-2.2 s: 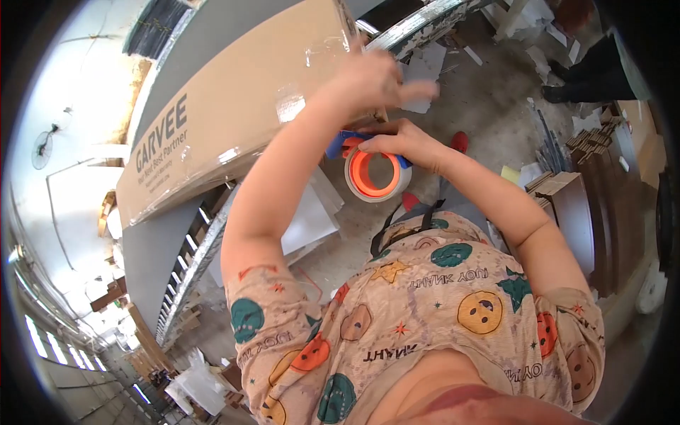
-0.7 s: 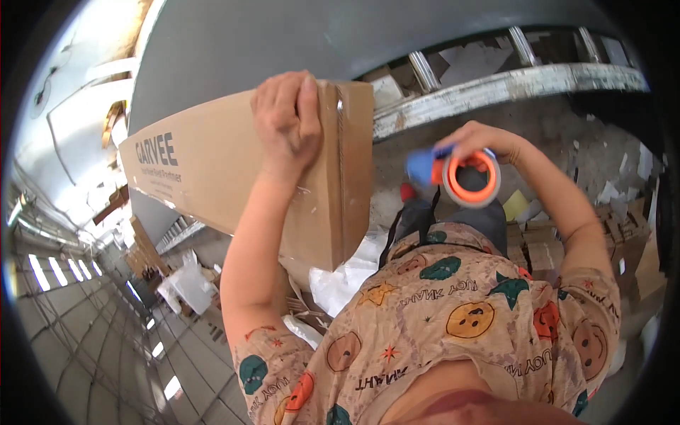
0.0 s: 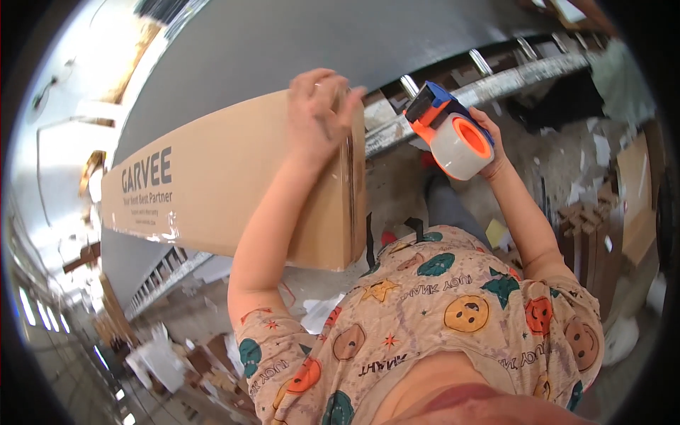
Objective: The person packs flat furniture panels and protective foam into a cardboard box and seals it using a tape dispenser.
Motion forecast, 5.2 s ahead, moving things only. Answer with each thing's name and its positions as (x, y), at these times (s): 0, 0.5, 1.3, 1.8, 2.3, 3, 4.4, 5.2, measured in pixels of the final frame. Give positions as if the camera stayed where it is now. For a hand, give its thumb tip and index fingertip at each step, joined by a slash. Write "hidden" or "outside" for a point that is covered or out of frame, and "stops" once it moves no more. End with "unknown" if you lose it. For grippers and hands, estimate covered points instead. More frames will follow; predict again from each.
long GARVEE cardboard box: (223, 175) (226, 176) (226, 176) (242, 183) (239, 206) (202, 283) (236, 107) (236, 107)
blue and orange tape dispenser: (452, 133) (407, 82) (368, 100) (346, 127) (332, 133) (312, 259) (159, 204) (153, 166)
left hand: (358, 94)/(343, 86) (370, 62)/(351, 61) (296, 98)/(293, 98) (297, 107)/(290, 130) (269, 88)/(254, 99) (277, 215)/(265, 198) (292, 334)/(295, 332) (196, 300)/(198, 297)
right hand: (471, 109)/(447, 114) (407, 35)/(395, 53) (359, 61)/(354, 80) (327, 96)/(332, 111) (345, 110)/(336, 117) (303, 274)/(300, 255) (140, 234)/(141, 225) (141, 189)/(144, 178)

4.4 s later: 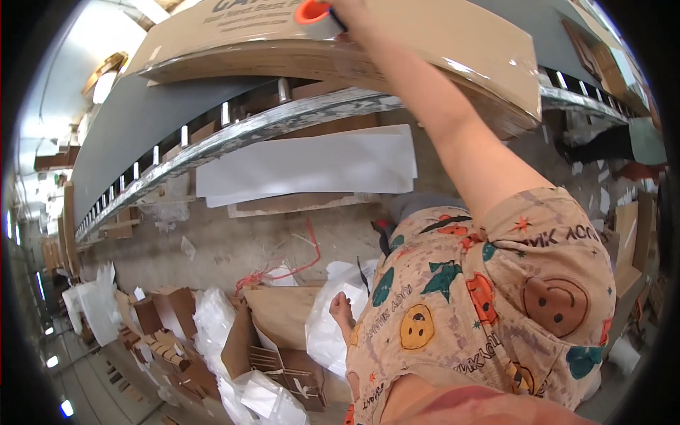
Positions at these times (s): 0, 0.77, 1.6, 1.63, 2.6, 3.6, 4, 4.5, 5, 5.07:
long GARVEE cardboard box: (340, 45) (340, 45) (268, 38) (268, 38) (229, 51) (161, 104) (167, 105) (167, 128) (143, 161) (141, 160)
blue and orange tape dispenser: (319, 16) (259, 1) (161, 118) stops
left hand: (342, 289)/(343, 289) (221, 195)/(224, 194) (152, 60)/(162, 64) (151, 60)/(161, 64) (134, 134)/(136, 139) (142, 114)/(156, 103) (137, 102)/(143, 99) (133, 159)/(137, 151) (148, 197)/(141, 181) (147, 196)/(140, 187)
right hand: outside outside (479, 97)/(486, 107) (466, 91)/(477, 104) (475, 0)/(492, 3) (160, 107)/(156, 91) (136, 174)/(129, 155) (151, 232)/(136, 213) (153, 215)/(144, 199) (152, 216)/(144, 201)

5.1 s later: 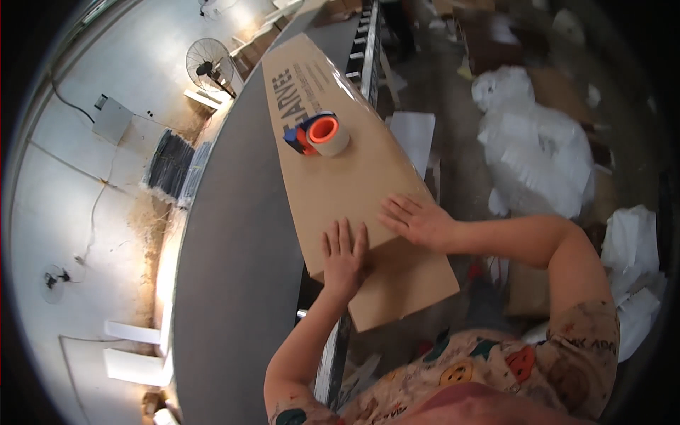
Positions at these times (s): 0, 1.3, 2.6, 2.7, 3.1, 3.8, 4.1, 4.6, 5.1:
long GARVEE cardboard box: (342, 165) (352, 199) (344, 160) (348, 162) (354, 175) (331, 184) (351, 180) (348, 188) (340, 191)
blue and orange tape dispenser: (320, 134) (320, 134) (320, 134) (322, 127) (351, 149) (383, 224) (438, 263) (511, 226) (478, 256)
left hand: (371, 266)/(362, 225) (374, 278)/(348, 237) (399, 235)/(385, 199) (404, 236)/(389, 199) (405, 238)/(390, 202) (400, 246)/(385, 230) (405, 251)/(399, 213) (338, 263)/(314, 246) (316, 271)/(327, 257)
right hand: (408, 232)/(385, 215) (415, 251)/(408, 260) (324, 95)/(308, 83) (326, 106)/(313, 94) (378, 139)/(383, 137) (384, 206)/(392, 183) (438, 287)/(443, 260) (519, 204)/(502, 211) (492, 241)/(478, 228)

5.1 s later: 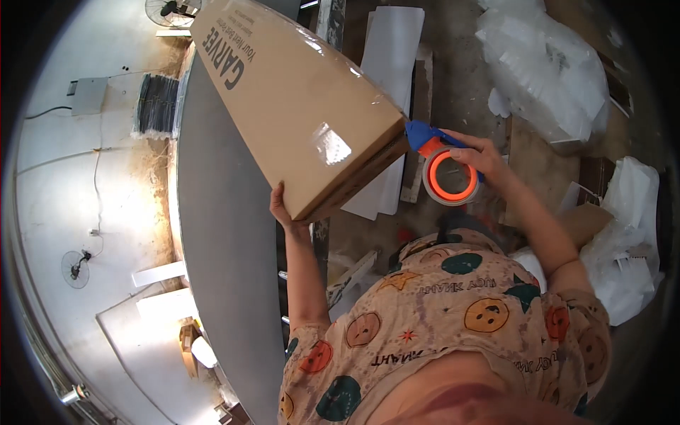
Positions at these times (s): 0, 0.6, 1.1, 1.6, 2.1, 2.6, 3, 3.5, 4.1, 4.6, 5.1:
long GARVEE cardboard box: (297, 101) (307, 84) (297, 101) (308, 84) (337, 92) (305, 109) (301, 136) (301, 136) (320, 135) (290, 148) (229, 79)
blue and orange tape dispenser: (444, 165) (428, 179) (345, 204) (474, 200) (432, 82) (458, 165) (348, 257) (388, 259) (488, 253) (501, 253) (545, 215)
left hand: (280, 184)/(291, 169) (356, 143)/(348, 114) (375, 209)/(390, 160) (460, 78)/(446, 62) (407, 75)/(402, 69) (422, 67)/(416, 59) (291, 205)/(299, 193) (376, 244)/(379, 235) (457, 148)/(467, 119) (453, 154)/(430, 147) (432, 107)/(426, 103)
right hand: (457, 150)/(444, 133) (418, 204)/(426, 176) (341, 211)/(346, 197) (492, 187)/(480, 185) (455, 58)/(449, 65) (479, 191)/(472, 174) (346, 273)/(352, 249) (385, 263)/(387, 250) (504, 256)/(497, 249) (515, 253)/(507, 249) (551, 207)/(545, 212)

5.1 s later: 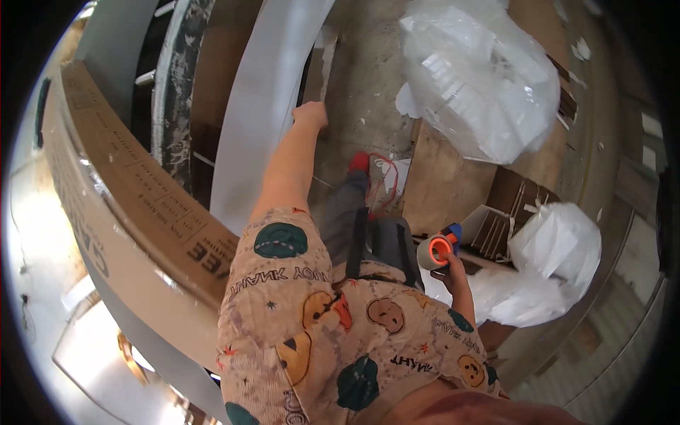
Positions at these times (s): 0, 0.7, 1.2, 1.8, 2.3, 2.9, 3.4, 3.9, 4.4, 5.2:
blue and orange tape dispenser: (439, 248) (450, 210) (452, 192) (455, 139) (443, 62) (390, 23) (435, 53) (417, 42) (434, 48) (423, 61)
long white foam sheet: (266, 106) (258, 137) (251, 78) outside hidden hidden (60, 186) (75, 205) (73, 206) (73, 215)
left hand: (316, 126)/(311, 118) (277, 149)/(265, 135) (248, 131)/(236, 118) outside unknown
right hand: (443, 254)/(438, 251) (455, 211)/(450, 215) (456, 194)/(449, 196) (455, 149)/(448, 149) (443, 57)/(441, 67) (396, 21)/(398, 26) (432, 52)/(439, 54) (423, 45)/(427, 41) (439, 57)/(443, 58) (426, 62)/(433, 58)

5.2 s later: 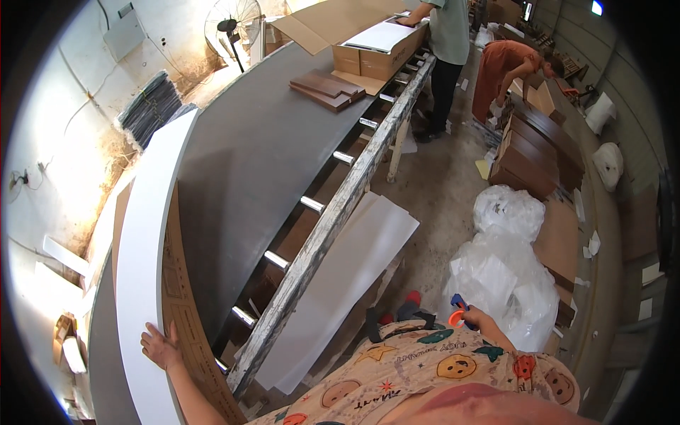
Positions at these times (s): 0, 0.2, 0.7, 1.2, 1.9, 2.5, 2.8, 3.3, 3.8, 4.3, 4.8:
blue and orange tape dispenser: (458, 312) (460, 315) (455, 336) (436, 377) (433, 379) (431, 372) (429, 381) (412, 402) (390, 394) (399, 419) (396, 419)
long white foam sheet: (141, 282) (141, 284) (138, 285) (137, 287) (137, 295) (134, 309) (133, 311) (134, 312) (135, 321) stops
left hand: (169, 325)/(145, 326) (167, 326)/(145, 327) (164, 330)/(142, 330) (167, 326)/(145, 325) (162, 335)/(141, 335) (159, 341)/(139, 342) (158, 343)/(138, 344) (159, 350)/(138, 349) (161, 355)/(135, 344) (165, 361)/(139, 346) unknown
right hand: (459, 316)/(466, 309) (461, 321)/(467, 315) (452, 344)/(458, 339) (435, 385)/(433, 382) (433, 383)/(434, 379) (430, 386)/(430, 381) (431, 391)/(429, 385) (416, 415)/(415, 403) (392, 399)/(399, 390) outside/(397, 422) outside/(396, 422)

